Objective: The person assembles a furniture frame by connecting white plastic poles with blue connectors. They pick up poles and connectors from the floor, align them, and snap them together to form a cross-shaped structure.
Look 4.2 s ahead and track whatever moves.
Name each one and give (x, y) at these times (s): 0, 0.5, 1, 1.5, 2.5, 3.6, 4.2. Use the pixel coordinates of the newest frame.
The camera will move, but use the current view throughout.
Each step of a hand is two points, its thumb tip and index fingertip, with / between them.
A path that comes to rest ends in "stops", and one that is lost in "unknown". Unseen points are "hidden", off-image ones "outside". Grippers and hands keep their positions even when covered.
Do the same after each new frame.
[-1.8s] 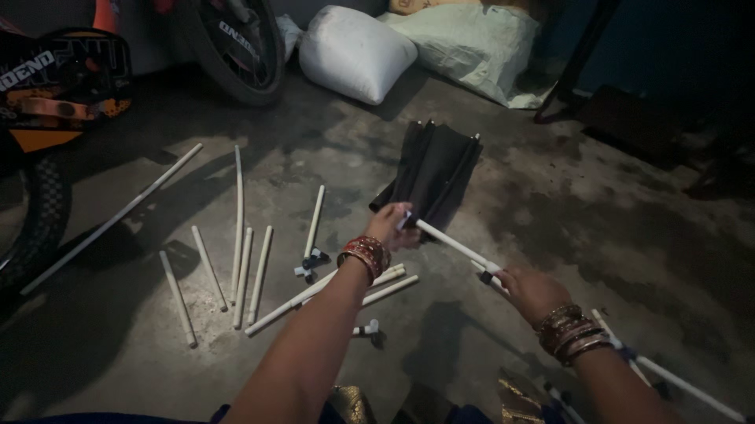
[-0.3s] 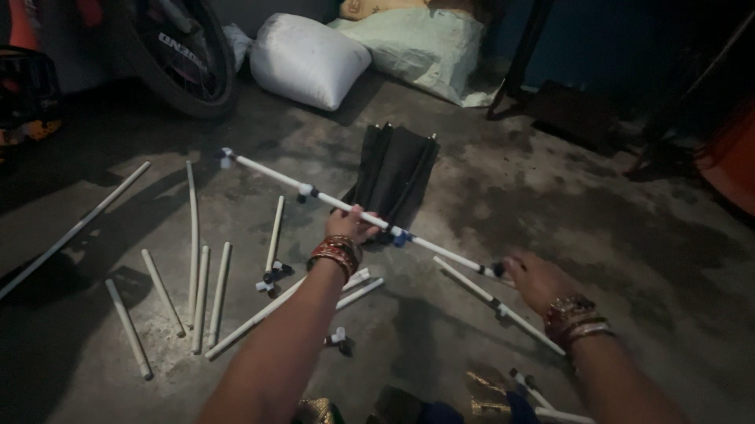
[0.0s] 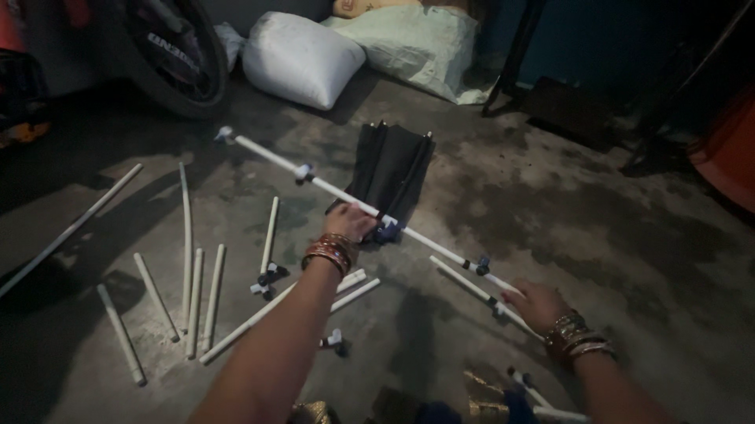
long assembled white pole with connectors: (392, 225) (457, 204) (476, 209) (481, 214) stops
short white pole with blue connector: (582, 318) (582, 318) (582, 318) (582, 318) (587, 313) (452, 262) (438, 266)
long white pole with several connectors: (564, 415) (564, 415) (564, 415) (564, 415) (564, 415) outside outside
left hand: (355, 206)/(363, 210) (414, 242)/(413, 234) (419, 258)/(421, 252) (424, 271)/(427, 262) (441, 285)/(442, 281) (441, 262)/(440, 263) (432, 264)/(429, 263)
right hand: (505, 294)/(510, 295) (510, 303)/(509, 307) (517, 297)/(525, 291) (582, 312)/(578, 290) (594, 369)/(592, 370) outside/(600, 420) (541, 392)/(547, 390)

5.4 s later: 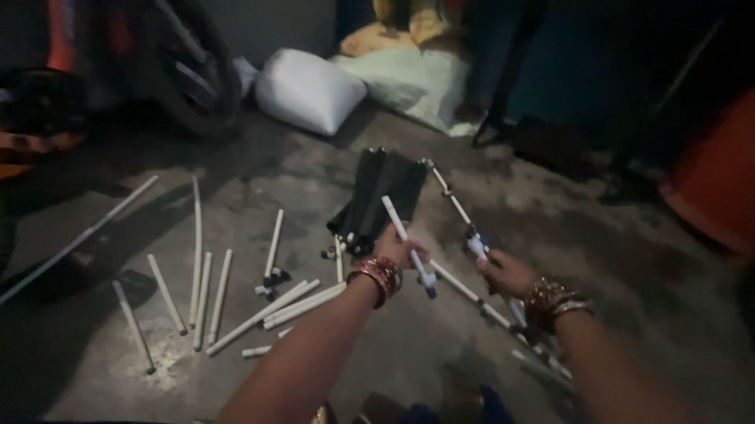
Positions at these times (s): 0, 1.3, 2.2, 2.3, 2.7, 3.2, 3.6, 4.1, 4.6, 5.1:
short white pole with blue connector: (408, 243) (333, 182) (310, 220) (309, 221) (311, 221) (312, 219) (312, 221) (309, 225) (287, 219) (296, 229)
short white pole with connectors on both ends: (498, 273) (410, 246) (405, 239) (407, 237) (413, 249) (422, 255) (422, 259) (423, 256) (437, 262) (414, 253)
left hand: (415, 242)/(406, 222) (349, 203)/(352, 188) (345, 237)/(345, 241) (347, 242)/(348, 244) (353, 248)/(354, 243) (347, 249)/(353, 237) (339, 243)/(352, 240) (345, 251)/(353, 248) (322, 246)/(331, 241) (340, 261)/(351, 251)
right hand: (479, 264)/(486, 274) (402, 252)/(406, 249) (392, 254)/(394, 250) (388, 252)/(391, 248) (390, 260)/(394, 262) (397, 258)/(397, 268) (398, 262)/(403, 270) (399, 264)/(407, 265) (413, 263)/(422, 267) (401, 256)/(407, 251)

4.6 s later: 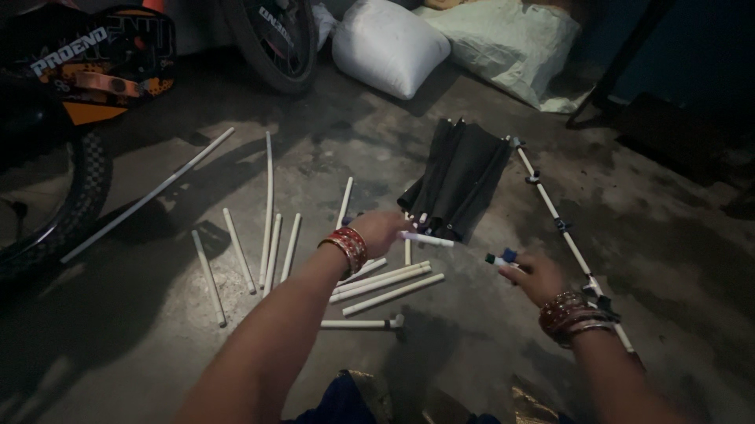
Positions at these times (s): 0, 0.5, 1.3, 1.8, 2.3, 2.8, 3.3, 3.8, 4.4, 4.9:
short white pole with blue connector: (405, 234) (422, 252) (454, 306) stops
short white pole with connectors on both ends: (543, 283) (516, 268) (508, 284) (498, 302) (488, 289) (492, 288) (489, 289) (491, 287) (490, 289) (503, 301)
short white pole with corner connector: (356, 324) (356, 324) (359, 325) (388, 248) (423, 230) (420, 233) (416, 241) (410, 236) (412, 251) (395, 266)
left hand: (402, 237)/(412, 233) (419, 256)/(432, 247) (371, 320)/(377, 319) (385, 239)/(384, 237) (410, 226)/(403, 224) (414, 227)/(406, 228) (434, 250)/(433, 253) (428, 244)/(423, 243) (406, 277)/(407, 266) (380, 280)/(379, 276)
right hand: (499, 269)/(507, 275) (487, 260)/(492, 254) (486, 284)/(488, 288) (480, 308)/(485, 306) (467, 290)/(474, 294) (462, 278)/(469, 281) (463, 283)/(474, 288) (464, 280)/(476, 290) (463, 283)/(475, 290) (477, 294)/(486, 290)

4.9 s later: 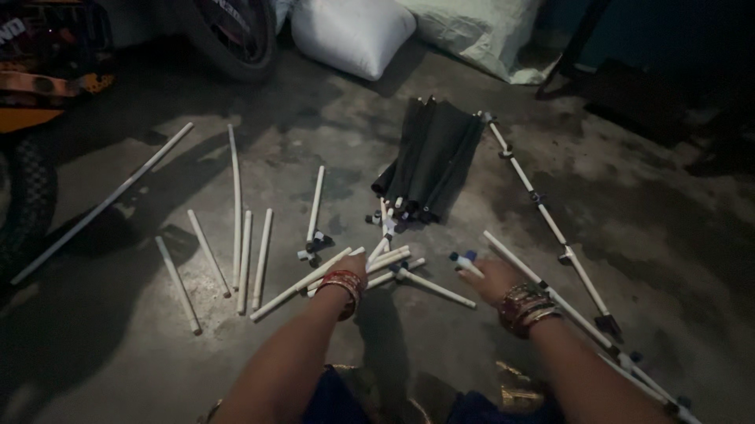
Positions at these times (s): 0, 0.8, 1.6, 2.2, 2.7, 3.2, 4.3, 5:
short white pole with connectors on both ends: (486, 279) (462, 269) (447, 261) (423, 254) (411, 255) (420, 256) (450, 258) (465, 256)
short white pole with corner connector: (374, 256) (378, 297) stops
short plain white pole: (340, 263) (340, 263) (340, 263) (340, 263) (340, 263) (340, 269) (382, 208) (396, 213)
long thin bent white pole: (237, 203) (237, 203) (237, 203) (237, 203) (248, 194) stops
short plain white pole: (209, 253) (209, 253) (209, 253) (209, 253) (230, 236) stops
small white and dark connector: (306, 256) (306, 256) (306, 256) (294, 240) stops
left hand: (363, 268)/(362, 264) (345, 264)/(347, 257) (393, 250)/(391, 249) (290, 248)/(273, 231) (291, 273)/(269, 250) (329, 278)/(330, 275) (409, 226)/(408, 223) (400, 208)/(401, 208)
right hand: (461, 274)/(470, 270) (441, 267)/(449, 268) (433, 259)/(440, 264) (409, 253)/(413, 255) (396, 255)/(401, 259) (404, 255)/(410, 258) (433, 254)/(439, 255) (443, 247)/(441, 258)

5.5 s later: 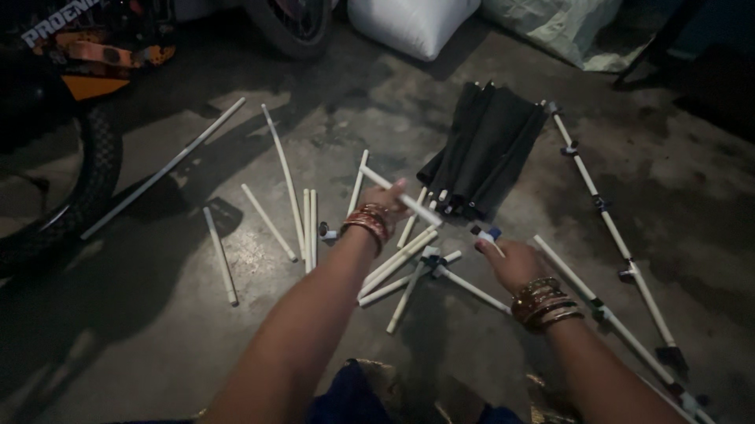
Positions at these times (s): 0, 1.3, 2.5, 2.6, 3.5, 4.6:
short white pole with connectors on both ends: (504, 256) (493, 258) (503, 258) (503, 257) (512, 260) (520, 273)
short plain white pole: (401, 197) (417, 201) (433, 203) (431, 203) (437, 208) (381, 249)
left hand: (402, 184)/(403, 195) (417, 187)/(418, 192) (444, 206)/(442, 196) (442, 201)/(437, 195) (429, 189)/(420, 185) (367, 224)/(360, 229)
right hand: (479, 243)/(487, 253) (469, 243)/(475, 253) (469, 249)/(480, 226) (472, 249)/(482, 223) (479, 252)/(480, 237) (492, 271)/(491, 254)

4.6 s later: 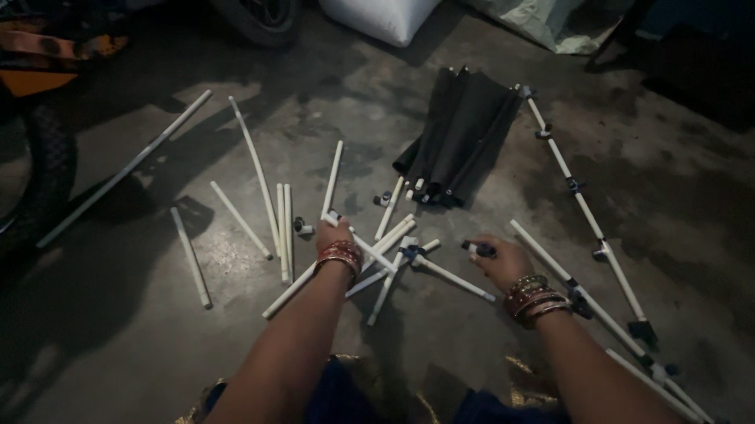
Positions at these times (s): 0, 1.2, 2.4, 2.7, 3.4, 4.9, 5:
short white pole with blue connector: (455, 279) (439, 255) (559, 275) (580, 265) (580, 265) (428, 278) (428, 278)
short white pole with connectors on both ends: (498, 260) (537, 282) (688, 352) (741, 353) (738, 342) (518, 274) (510, 270)
short plain white pole: (360, 244) (322, 294) stops
left hand: (345, 219)/(339, 225) (411, 254)/(423, 249) (536, 273)/(534, 265) (560, 263)/(549, 254) (562, 267)/(579, 261) (416, 280)/(424, 278) (414, 271)/(418, 268)
right hand: (471, 260)/(470, 243) (505, 276)/(507, 261) (622, 313)/(628, 293) (641, 312)/(644, 296) (633, 302)/(639, 288) (469, 265)/(471, 251) (464, 264)/(465, 250)

